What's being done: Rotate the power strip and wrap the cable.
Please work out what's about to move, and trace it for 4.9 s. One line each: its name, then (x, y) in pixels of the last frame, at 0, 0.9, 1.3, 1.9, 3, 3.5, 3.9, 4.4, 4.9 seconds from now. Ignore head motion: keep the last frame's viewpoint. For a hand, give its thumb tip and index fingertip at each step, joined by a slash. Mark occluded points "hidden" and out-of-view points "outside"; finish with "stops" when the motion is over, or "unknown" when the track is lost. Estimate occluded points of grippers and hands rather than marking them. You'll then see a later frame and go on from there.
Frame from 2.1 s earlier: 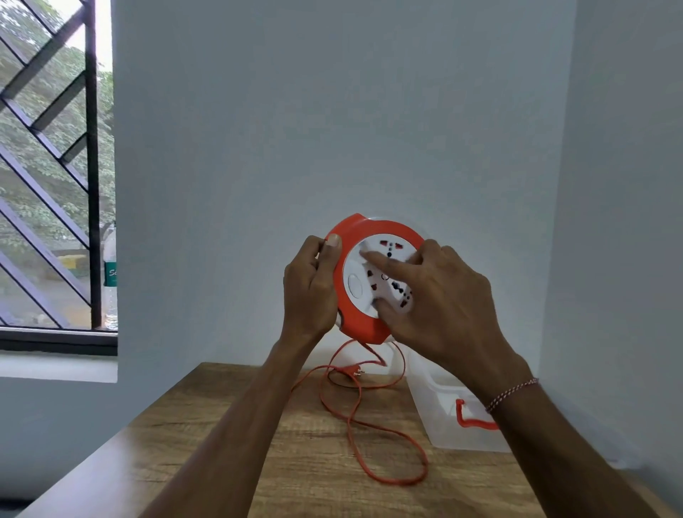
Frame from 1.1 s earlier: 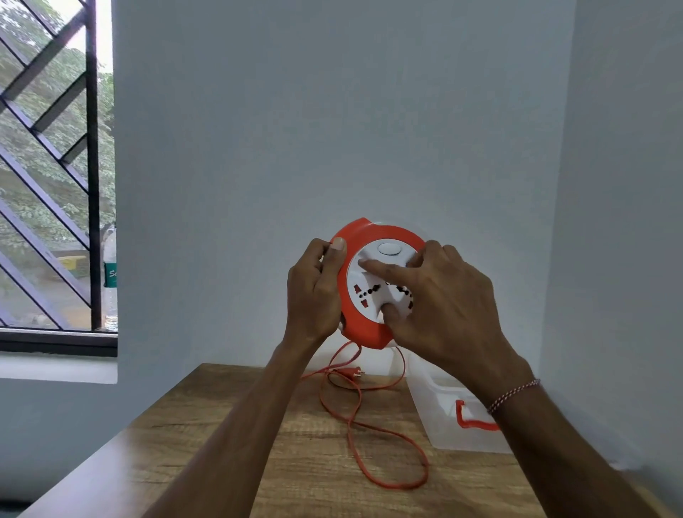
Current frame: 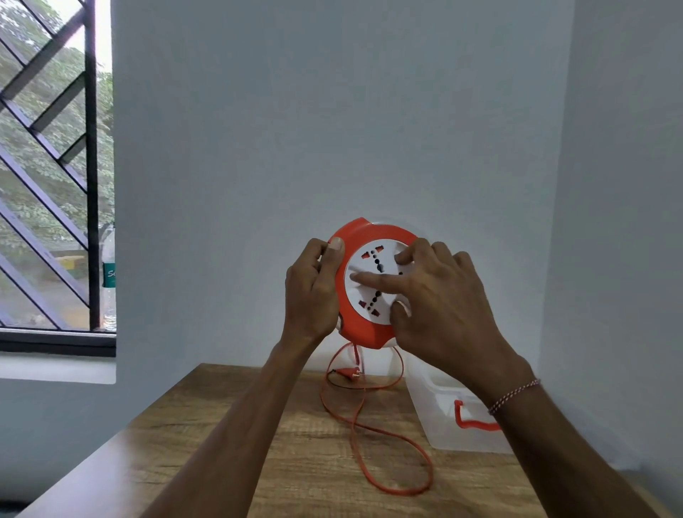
right hand: (384, 322)/(367, 273) (383, 331)/(362, 280) (357, 297)/(383, 250) (387, 337)/(366, 293) (383, 335)/(363, 289) (358, 297)/(381, 249) (379, 290)/(382, 265) (381, 325)/(367, 273) (363, 289)/(382, 250)

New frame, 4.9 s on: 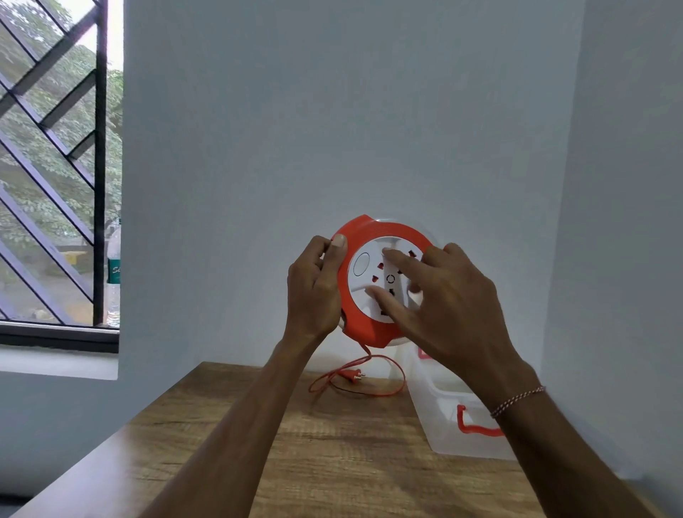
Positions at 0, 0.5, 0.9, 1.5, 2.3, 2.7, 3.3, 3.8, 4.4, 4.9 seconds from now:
right hand: (370, 291)/(390, 253) (392, 335)/(375, 294) (390, 333)/(375, 287) (366, 295)/(392, 250) (387, 330)/(373, 276) (367, 285)/(396, 252) (395, 340)/(370, 292) (368, 293)/(393, 251) (389, 334)/(370, 295) (382, 310)/(382, 261)

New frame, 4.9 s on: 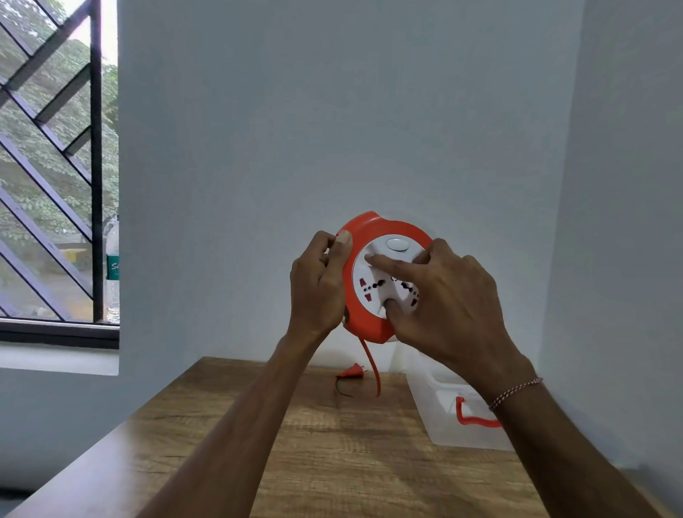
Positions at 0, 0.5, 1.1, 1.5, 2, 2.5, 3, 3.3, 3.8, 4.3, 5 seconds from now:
right hand: (381, 303)/(380, 254) (389, 310)/(379, 282) (393, 330)/(371, 276) (365, 290)/(390, 248) (391, 330)/(372, 292) (374, 298)/(384, 247) (400, 314)/(382, 290) (403, 330)/(376, 293) (392, 326)/(378, 276) (381, 309)/(385, 263) (372, 284)/(388, 241)

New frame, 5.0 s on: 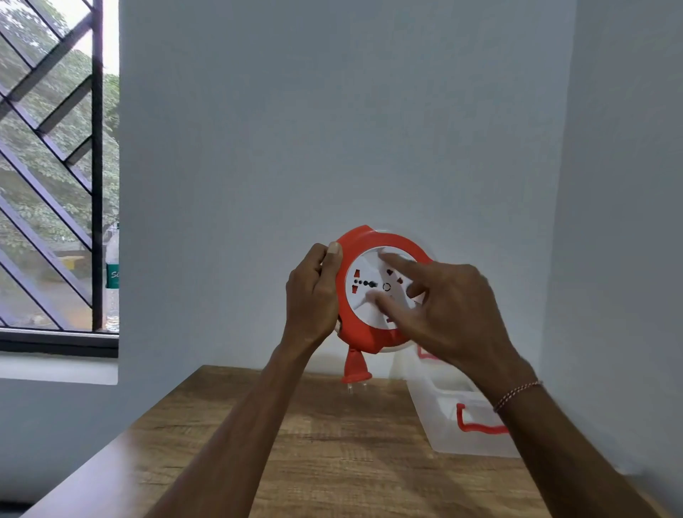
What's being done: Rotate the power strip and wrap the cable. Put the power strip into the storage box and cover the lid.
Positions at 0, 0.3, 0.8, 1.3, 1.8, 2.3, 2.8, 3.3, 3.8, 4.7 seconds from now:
orange and white round power strip reel: (386, 287) (393, 289) (443, 301) (540, 306) (590, 318) (518, 324) (424, 323) (389, 412) (381, 424) (381, 422)
clear plastic storage box with red latches: (463, 406) (463, 406) (463, 406) (463, 406) (462, 408) (431, 446) (393, 452) stops
left hand: (332, 246)/(341, 263) (338, 250)/(349, 269) (375, 259)/(392, 285) (481, 372)/(477, 368) (508, 397)/(484, 401) (366, 397)/(370, 400) (319, 378)/(332, 369) (315, 368)/(322, 359) (318, 366)/(324, 356) (448, 363)/(440, 336)
right hand: (371, 292)/(387, 249) (436, 243)/(454, 235) (451, 285)/(455, 282) (547, 285)/(542, 292) (595, 296)/(588, 305) (526, 304)/(522, 311) (431, 290)/(432, 292) (380, 370)/(391, 374) (371, 385)/(391, 407) (568, 463)/(532, 419)

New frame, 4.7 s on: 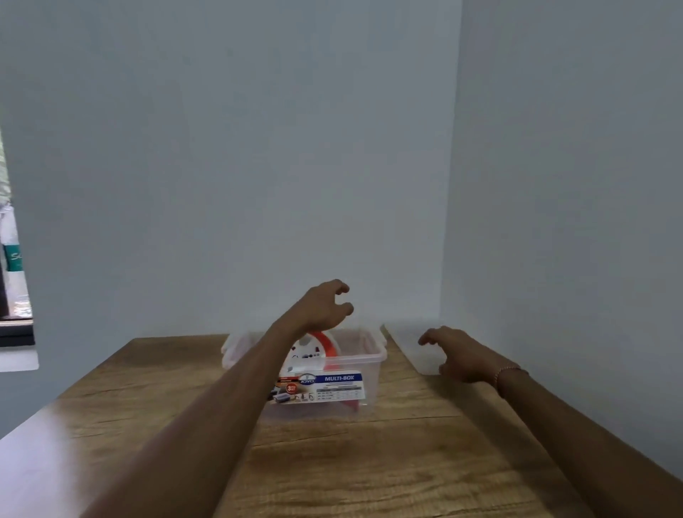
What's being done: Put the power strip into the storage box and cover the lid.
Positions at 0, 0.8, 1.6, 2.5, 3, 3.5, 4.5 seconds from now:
clear plastic storage box with red latches: (309, 376) (309, 376) (309, 376) (309, 376) (307, 381) (306, 381) (300, 387)
clear plastic box lid: (429, 347) (432, 323) (326, 269) (298, 337) (299, 341) (300, 343) (286, 348)
left hand: (350, 304)/(347, 284) (383, 310)/(373, 286) (264, 237)/(272, 248) (241, 330)/(246, 335) (246, 332)/(245, 347) (251, 341)/(232, 332) (290, 374)/(269, 324)
right hand: (442, 369)/(420, 342) (453, 336)/(453, 337) (401, 241)/(405, 225) (367, 323)/(366, 332) (363, 325)/(363, 344) (354, 337)/(360, 334) (319, 343)/(333, 319)

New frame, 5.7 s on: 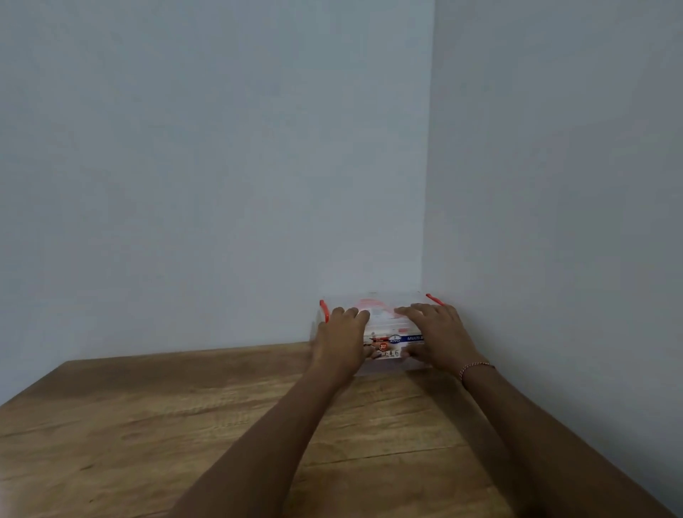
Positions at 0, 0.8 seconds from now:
left hand: (378, 348)/(366, 315) (368, 348)/(353, 297)
right hand: (399, 351)/(399, 306) (386, 340)/(391, 301)

